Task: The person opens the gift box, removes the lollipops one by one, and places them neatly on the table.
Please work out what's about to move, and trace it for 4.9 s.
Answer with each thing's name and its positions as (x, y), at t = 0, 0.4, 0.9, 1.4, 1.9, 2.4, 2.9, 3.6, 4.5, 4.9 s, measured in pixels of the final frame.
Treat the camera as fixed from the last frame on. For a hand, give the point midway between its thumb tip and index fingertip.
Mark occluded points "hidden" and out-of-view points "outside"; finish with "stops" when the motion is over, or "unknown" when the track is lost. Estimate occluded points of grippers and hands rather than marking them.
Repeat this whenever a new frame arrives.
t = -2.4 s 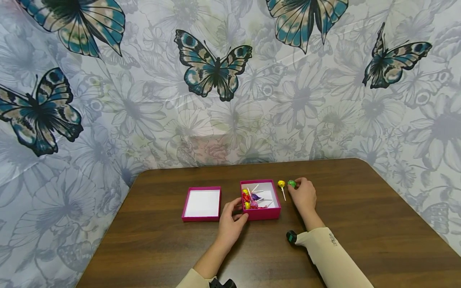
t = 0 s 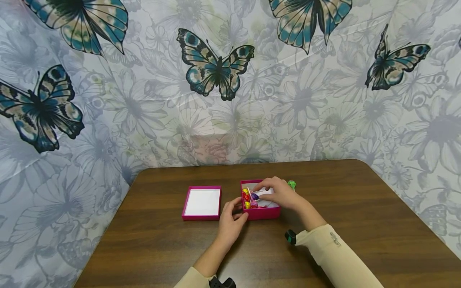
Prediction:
pink lollipop: (254, 204) (254, 204) (254, 204) (254, 204) (254, 204) (253, 201) (252, 199) (257, 189) (273, 181) (279, 182)
right hand: (257, 195) (253, 200) (252, 204) (252, 205) (252, 205) (251, 203) (252, 200) (257, 189) (274, 182) (280, 182)

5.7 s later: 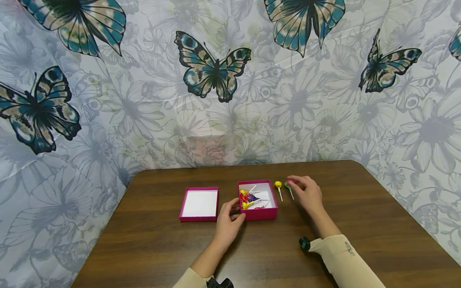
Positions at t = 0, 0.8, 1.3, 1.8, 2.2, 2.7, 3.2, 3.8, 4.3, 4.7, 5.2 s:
pink lollipop: (290, 182) (301, 183) stops
right hand: (289, 181) (302, 182) (302, 181) (301, 183) (301, 184) (301, 184) (300, 184) (303, 184) (303, 182) (293, 179) (271, 184)

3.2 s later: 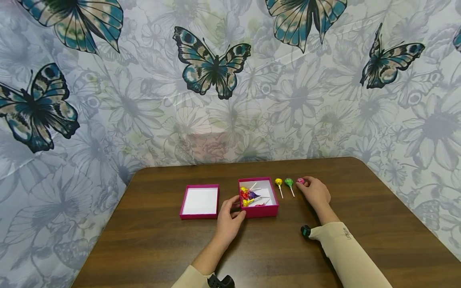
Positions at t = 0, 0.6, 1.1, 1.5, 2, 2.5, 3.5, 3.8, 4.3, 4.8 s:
right hand: (301, 182) (303, 181) (304, 180) (293, 176) (272, 182) (261, 191) (247, 200) (246, 201) (244, 203) (243, 204)

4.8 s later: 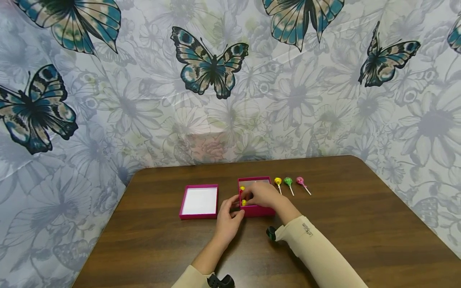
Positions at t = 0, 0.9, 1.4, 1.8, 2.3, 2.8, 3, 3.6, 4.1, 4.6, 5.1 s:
yellow lollipop: (244, 202) (244, 199) (244, 195) (244, 194) (243, 194) (243, 192) (243, 188) (269, 170) (293, 171) (304, 172) (309, 176)
right hand: (243, 203) (243, 200) (243, 196) (243, 194) (243, 195) (242, 193) (243, 189) (270, 171) (293, 170) (305, 172) (311, 174)

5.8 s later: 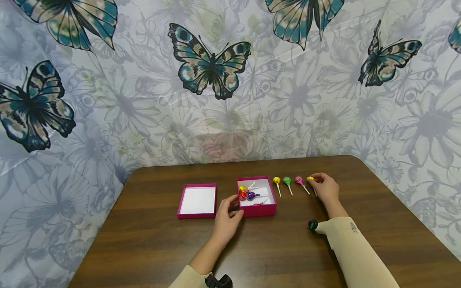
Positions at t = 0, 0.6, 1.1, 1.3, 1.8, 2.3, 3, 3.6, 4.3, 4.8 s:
right hand: (312, 179) (313, 178) (314, 178) (314, 178) (311, 173) (291, 168) (262, 184) (247, 198) (245, 207) (245, 210)

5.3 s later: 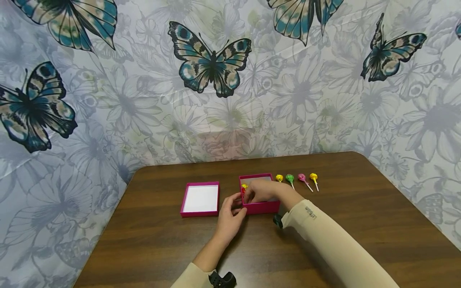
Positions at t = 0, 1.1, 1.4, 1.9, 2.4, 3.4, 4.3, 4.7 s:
purple lollipop: hidden (249, 194) (251, 189) (260, 175) (275, 169) (310, 168) (325, 174) (325, 176)
right hand: (247, 208) (250, 196) (252, 190) (261, 175) (276, 169) (312, 167) (327, 174) (327, 176)

